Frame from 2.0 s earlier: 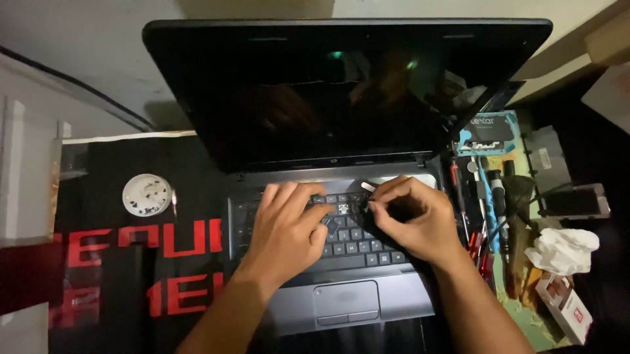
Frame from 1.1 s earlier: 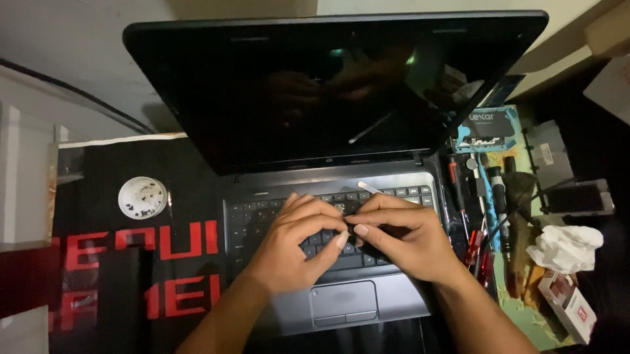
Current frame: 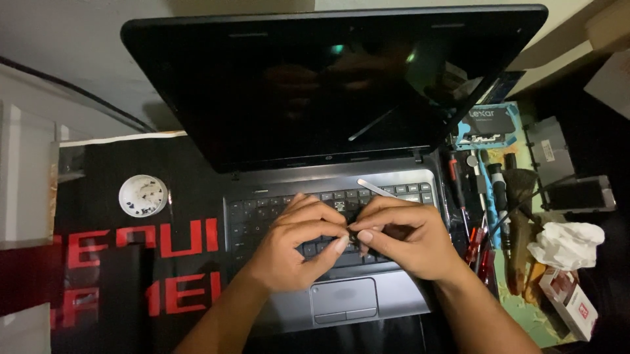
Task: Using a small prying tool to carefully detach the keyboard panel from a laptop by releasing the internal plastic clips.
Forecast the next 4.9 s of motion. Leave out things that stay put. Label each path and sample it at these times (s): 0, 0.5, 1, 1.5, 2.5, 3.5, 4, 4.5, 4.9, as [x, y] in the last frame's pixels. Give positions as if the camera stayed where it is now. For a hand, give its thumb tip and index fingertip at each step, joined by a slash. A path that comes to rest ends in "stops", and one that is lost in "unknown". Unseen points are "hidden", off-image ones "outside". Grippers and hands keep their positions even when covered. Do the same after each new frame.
small black keycap: [353, 236] [354, 236] [353, 237] [354, 238] [354, 237] [369, 211] [370, 214] [365, 216] [362, 223]
right hand: [358, 236]/[350, 230] [362, 237]/[350, 230] [359, 241]/[352, 228] [358, 240]/[354, 233] [358, 239]/[354, 233] [375, 219]/[372, 206] [375, 223]/[373, 207] [371, 222]/[370, 209] [366, 228]/[365, 224]

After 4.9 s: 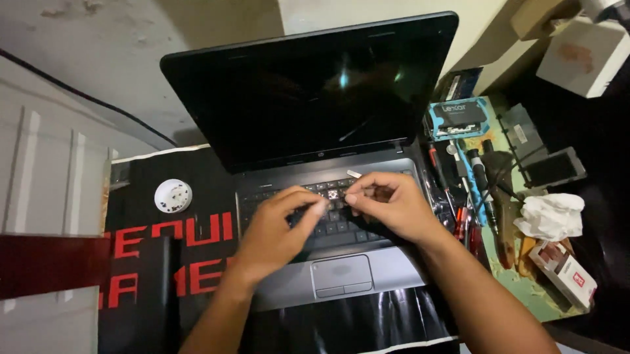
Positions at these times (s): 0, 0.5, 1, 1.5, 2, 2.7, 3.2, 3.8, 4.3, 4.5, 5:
small black keycap: [344, 197] [343, 216] [341, 218] [339, 212] [336, 209] [335, 207] [336, 206] [340, 224] [340, 230] [338, 225] [337, 220]
left hand: [320, 207]/[327, 204] [339, 222]/[340, 215] [338, 224]/[338, 221] [335, 217]/[336, 214] [333, 214]/[333, 211] [334, 213]/[333, 208] [334, 213]/[334, 207] [335, 225]/[342, 218] [336, 231]/[340, 225] stops
right hand: [347, 201]/[346, 198] [346, 214]/[345, 211] [345, 222]/[343, 216] [343, 218]/[343, 210] [338, 217]/[341, 208] [339, 214]/[342, 207] [341, 212]/[342, 206] [344, 227]/[347, 219] [344, 236]/[346, 230] [338, 230]/[341, 216] [336, 226]/[341, 216]

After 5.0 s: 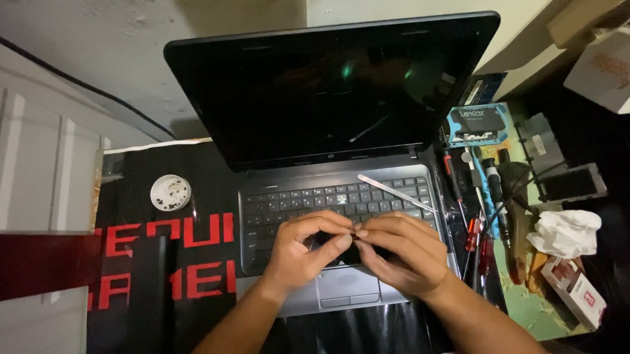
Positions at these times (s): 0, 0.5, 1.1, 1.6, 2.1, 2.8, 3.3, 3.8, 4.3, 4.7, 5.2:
small black keycap: [353, 235] [350, 221] [344, 199] [336, 197] [335, 196] [332, 198] [332, 199] [336, 200] stops
left hand: [351, 239]/[352, 235] [349, 227]/[350, 228] [318, 194]/[320, 193] [318, 197]/[322, 192] [312, 200]/[323, 192] [311, 204]/[323, 201] [310, 203]/[323, 202] [321, 217]/[338, 208] [324, 218]/[338, 208] stops
right hand: [353, 242]/[360, 233] [353, 228]/[354, 223] [349, 203]/[351, 200] [346, 198]/[348, 196] [346, 200]/[347, 197] [346, 200]/[346, 195] [344, 198]/[348, 195] [347, 199]/[349, 196] [346, 198]/[346, 193] [357, 217]/[353, 223] [350, 217]/[348, 225]

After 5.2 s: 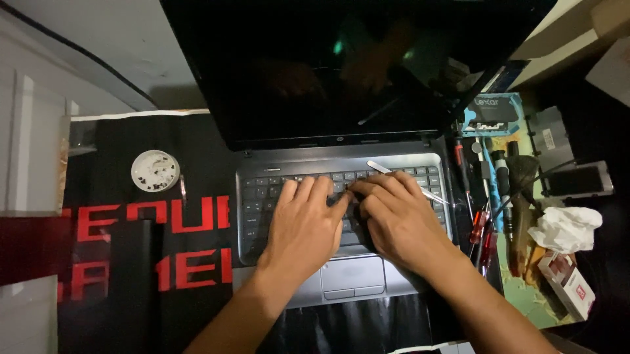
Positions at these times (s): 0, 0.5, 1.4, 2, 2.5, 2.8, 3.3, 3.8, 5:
left hand: [337, 209]/[349, 201] [338, 210]/[345, 205] [338, 210]/[345, 206] [339, 212]/[342, 209] [341, 210]/[347, 200] [340, 210]/[347, 200] [341, 211]/[343, 205] [340, 211]/[343, 206] [331, 206]/[347, 182]
right hand: [364, 206]/[361, 215] [361, 213]/[361, 212] [354, 185]/[355, 180] [353, 184]/[354, 178] [357, 186]/[357, 179] [358, 212]/[362, 213] [354, 214]/[361, 212] [348, 213]/[354, 212] [384, 188]/[373, 202]

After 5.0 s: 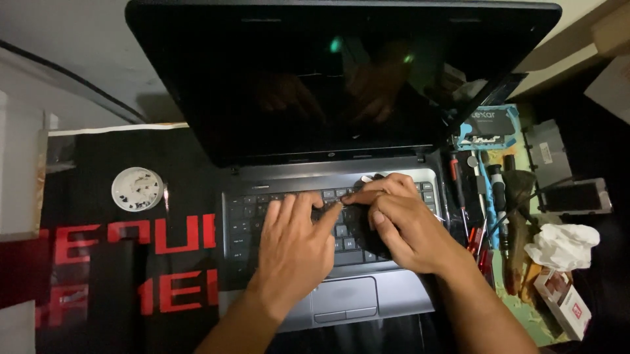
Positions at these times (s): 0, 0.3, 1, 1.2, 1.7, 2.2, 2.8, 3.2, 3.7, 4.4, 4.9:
left hand: [322, 227]/[338, 202] [325, 226]/[339, 202] [328, 228]/[340, 203] [327, 227]/[340, 202] [326, 227]/[336, 212] [329, 230]/[339, 209] [326, 231]/[338, 213] [328, 227]/[338, 211] [324, 231]/[337, 197] [325, 235]/[341, 201] [330, 237]/[344, 206]
right hand: [375, 214]/[365, 225] [377, 217]/[375, 223] [360, 233]/[365, 232] [359, 233]/[365, 233] [352, 230]/[357, 228] [360, 225]/[362, 228] [355, 219]/[351, 220] [360, 214]/[355, 219] [377, 214]/[353, 199] [373, 214]/[349, 198] [369, 214]/[349, 198]

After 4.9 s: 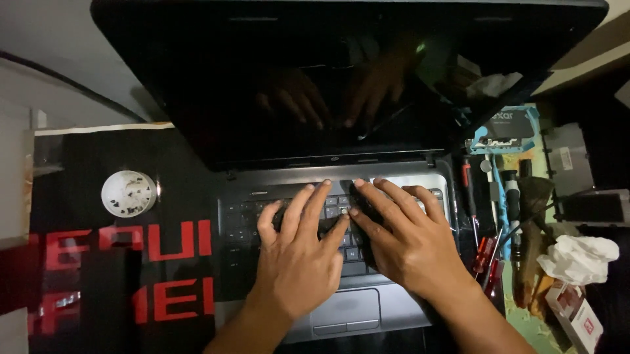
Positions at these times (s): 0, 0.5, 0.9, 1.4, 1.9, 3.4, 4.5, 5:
small black keycap: [345, 211] [346, 211] [348, 211] [349, 211] [348, 212] [319, 243] [371, 198] [347, 228]
left hand: [331, 249]/[346, 217] [331, 247]/[347, 217] [334, 245]/[348, 213] [337, 239]/[350, 215] [330, 244]/[346, 221] [236, 217]/[244, 215] [300, 219]/[311, 214] [338, 232]/[336, 230]
right hand: [373, 227]/[352, 209] [395, 218]/[378, 209] [395, 219]/[380, 209] [399, 222]/[383, 211] [401, 222]/[386, 210] [328, 252]/[328, 246] [378, 196]/[372, 190] [353, 219]/[351, 234]

